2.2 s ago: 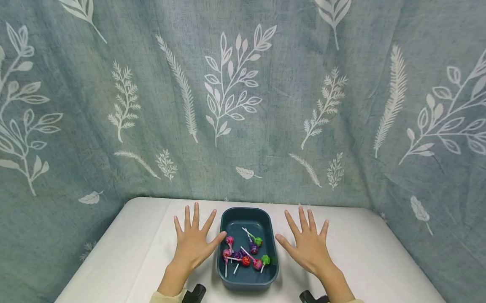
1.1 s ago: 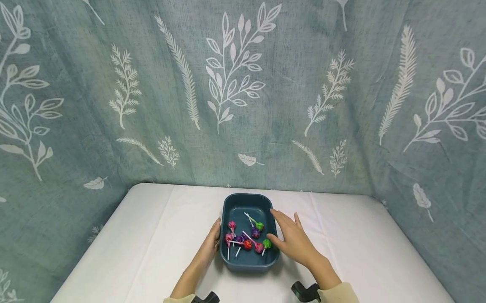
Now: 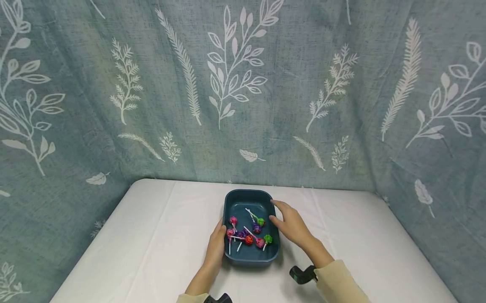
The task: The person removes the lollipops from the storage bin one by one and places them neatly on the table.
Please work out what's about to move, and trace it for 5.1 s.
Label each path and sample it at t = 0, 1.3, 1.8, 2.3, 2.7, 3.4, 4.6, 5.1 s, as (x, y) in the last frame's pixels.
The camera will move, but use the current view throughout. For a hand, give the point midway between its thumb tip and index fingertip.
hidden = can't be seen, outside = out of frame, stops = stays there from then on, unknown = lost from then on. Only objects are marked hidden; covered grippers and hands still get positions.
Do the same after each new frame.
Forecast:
green lollipop: (259, 221) (255, 222) (256, 217) (262, 210) (271, 206) (302, 211) (302, 221) (303, 229)
right hand: (273, 207) (260, 222) (257, 217) (264, 210) (272, 206) (303, 211) (309, 223) (309, 227)

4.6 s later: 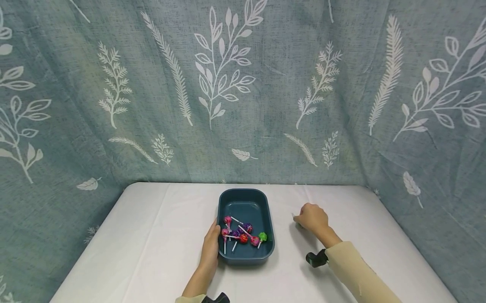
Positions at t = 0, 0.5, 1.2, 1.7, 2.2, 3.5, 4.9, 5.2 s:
green lollipop: (295, 217) (296, 225) stops
pink lollipop: (254, 240) (254, 240) (254, 240) (254, 240) (254, 240) (252, 239) (269, 214) (287, 211)
right hand: (302, 219) (302, 223) (301, 222) (302, 212) (281, 208) (256, 238) (272, 213) (289, 210)

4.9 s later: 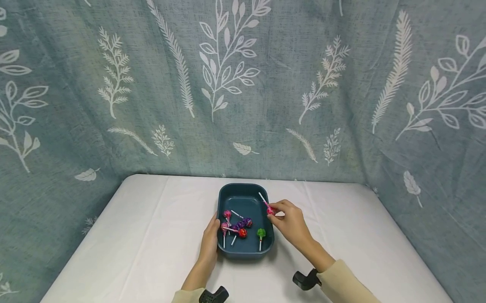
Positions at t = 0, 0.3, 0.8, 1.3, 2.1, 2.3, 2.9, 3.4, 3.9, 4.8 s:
pink lollipop: (270, 210) (287, 207) (313, 212) (313, 221) (307, 222) stops
right hand: (273, 209) (290, 206) (314, 211) (315, 218) (311, 221) (310, 221) (311, 220) (313, 217) (304, 208) (253, 213)

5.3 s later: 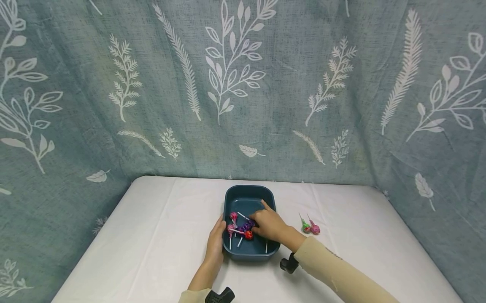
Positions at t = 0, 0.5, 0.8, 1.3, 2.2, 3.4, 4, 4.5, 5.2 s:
purple lollipop: (251, 222) (252, 221) (252, 221) (254, 218) (269, 212) (304, 214) (325, 216) (327, 224) (323, 225)
right hand: (256, 221) (256, 220) (256, 220) (257, 216) (270, 211) (306, 212) (327, 215) (327, 222) (326, 224)

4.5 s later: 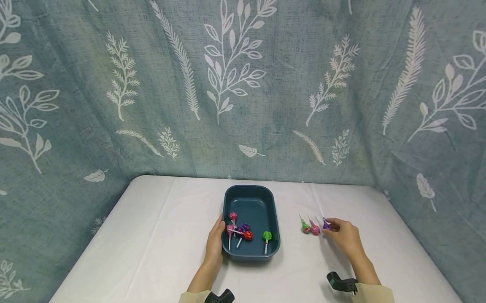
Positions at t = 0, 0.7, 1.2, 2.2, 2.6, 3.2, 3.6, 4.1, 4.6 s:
right hand: (327, 223) (326, 225) (326, 225) (327, 224) (318, 215) (267, 218) (253, 226) stops

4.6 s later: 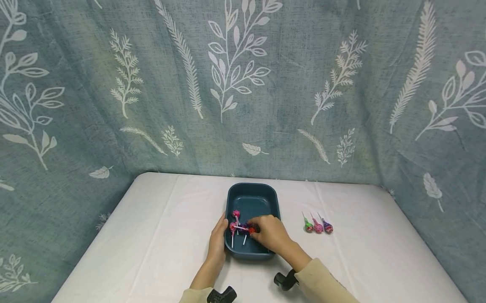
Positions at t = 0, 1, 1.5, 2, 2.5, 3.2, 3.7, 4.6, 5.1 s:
red lollipop: (251, 230) (259, 218) (268, 213) (282, 210) (297, 211) (329, 214) (340, 221) (336, 225) (336, 226)
right hand: (254, 226) (262, 217) (271, 212) (285, 208) (299, 209) (330, 213) (342, 221) (341, 225) (340, 226)

